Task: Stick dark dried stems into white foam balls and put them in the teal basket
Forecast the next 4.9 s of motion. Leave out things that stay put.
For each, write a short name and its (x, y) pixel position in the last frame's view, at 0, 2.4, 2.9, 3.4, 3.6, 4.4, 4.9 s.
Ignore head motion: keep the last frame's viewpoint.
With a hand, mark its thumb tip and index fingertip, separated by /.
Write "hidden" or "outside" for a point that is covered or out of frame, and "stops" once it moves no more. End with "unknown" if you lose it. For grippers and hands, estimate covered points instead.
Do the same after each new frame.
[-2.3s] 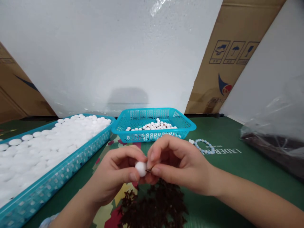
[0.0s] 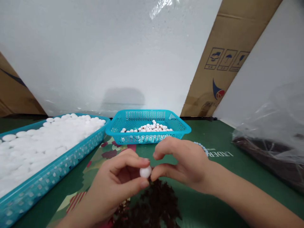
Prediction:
white foam ball: hidden hidden hidden hidden hidden (67, 139) (89, 132)
right hand: (146, 173)/(158, 165) (130, 202)/(122, 194) unknown

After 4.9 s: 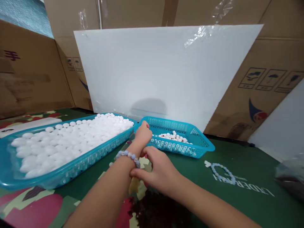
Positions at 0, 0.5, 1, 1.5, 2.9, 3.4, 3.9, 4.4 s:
white foam ball: (128, 125) (145, 123) (160, 126) (169, 117) (177, 128) (174, 128) (172, 129) (172, 127)
dark dried stem: hidden hidden hidden hidden (193, 136) (189, 138) (186, 138) (181, 136)
left hand: (151, 128)/(149, 128) (151, 121)/(152, 120) (161, 131)/(159, 121) (169, 116)/(176, 111) (176, 129)/(183, 123) (178, 125)/(183, 128) (179, 126)/(183, 135) (179, 121)/(178, 134)
right hand: (133, 171)/(138, 161) (174, 137)/(163, 130) (192, 129)/(172, 124) (206, 125)/(186, 114) (187, 141)/(190, 137) (184, 135)/(188, 145) (181, 135)/(189, 150) (184, 133)/(183, 146)

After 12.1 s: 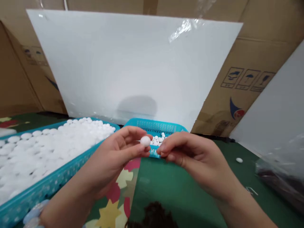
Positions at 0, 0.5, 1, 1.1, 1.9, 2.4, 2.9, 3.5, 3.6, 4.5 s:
dark dried stem: (160, 154) (175, 120) (172, 121) (172, 121) (170, 125) (170, 127) (167, 130) (173, 126) (174, 127) (173, 129)
white foam ball: (145, 142) (165, 126) (163, 125) (163, 125) (161, 129) (161, 130) (161, 132) (169, 130) (169, 130) (168, 133)
left hand: (147, 146)/(148, 136) (166, 127)/(167, 118) (169, 122)/(166, 120) (169, 123)/(167, 122) (163, 130)/(161, 126) (159, 122)/(161, 121) (165, 132)/(164, 132) (173, 130)/(169, 133) (172, 129)/(168, 132) (158, 126)/(162, 128)
right hand: (162, 153)/(160, 160) (176, 126)/(180, 120) (175, 125)/(174, 127) (175, 125)/(175, 127) (172, 128)/(172, 132) (171, 128)/(170, 131) (171, 131)/(166, 135) (181, 130)/(171, 125) (178, 133)/(169, 123) (174, 138)/(177, 136)

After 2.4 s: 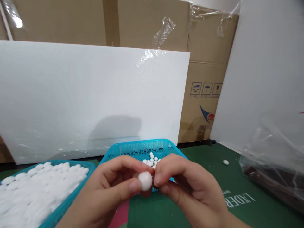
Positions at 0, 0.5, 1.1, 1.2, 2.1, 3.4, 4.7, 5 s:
dark dried stem: (154, 181) (151, 182) (158, 172) (160, 172) (160, 171) (160, 175) (151, 181) (152, 179)
white foam ball: (145, 181) (145, 183) (155, 179) (155, 179) (156, 176) (159, 186) (151, 190) (153, 188)
left hand: (140, 168)/(143, 164) (151, 181)/(149, 181) (160, 178)/(155, 184) (158, 178)/(154, 183) (141, 171)/(148, 167) (151, 170)/(150, 179) (165, 199)/(142, 175) (164, 197)/(145, 180)
right hand: (156, 179)/(154, 194) (157, 179)/(151, 196) (169, 172)/(155, 177) (167, 175)/(152, 175) (164, 183)/(166, 186) (163, 184)/(169, 199) (156, 192)/(149, 189) (154, 189)/(154, 189)

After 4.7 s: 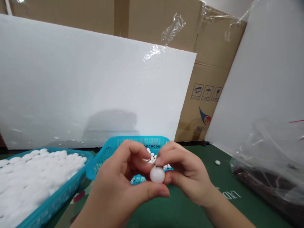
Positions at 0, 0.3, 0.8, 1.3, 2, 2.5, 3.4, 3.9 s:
dark dried stem: (158, 166) (159, 165) (164, 171) (162, 163) (167, 164) (173, 166) (171, 166) (162, 162)
white foam ball: (157, 175) (158, 174) (162, 182) (160, 172) (159, 165) (163, 169) (160, 173) (157, 167)
left hand: (168, 184)/(148, 162) (166, 183)/(150, 167) (170, 190)/(161, 175) (157, 181)/(156, 194) (153, 167)/(151, 165) (151, 174)/(164, 170) (162, 181)/(158, 173) (161, 170)/(162, 163)
right hand: (164, 175)/(156, 173) (162, 174)/(159, 175) (178, 185)/(173, 192) (146, 211)/outside (161, 170)/(166, 151) (168, 167)/(162, 163) (167, 162)/(167, 168) (158, 169)/(160, 158)

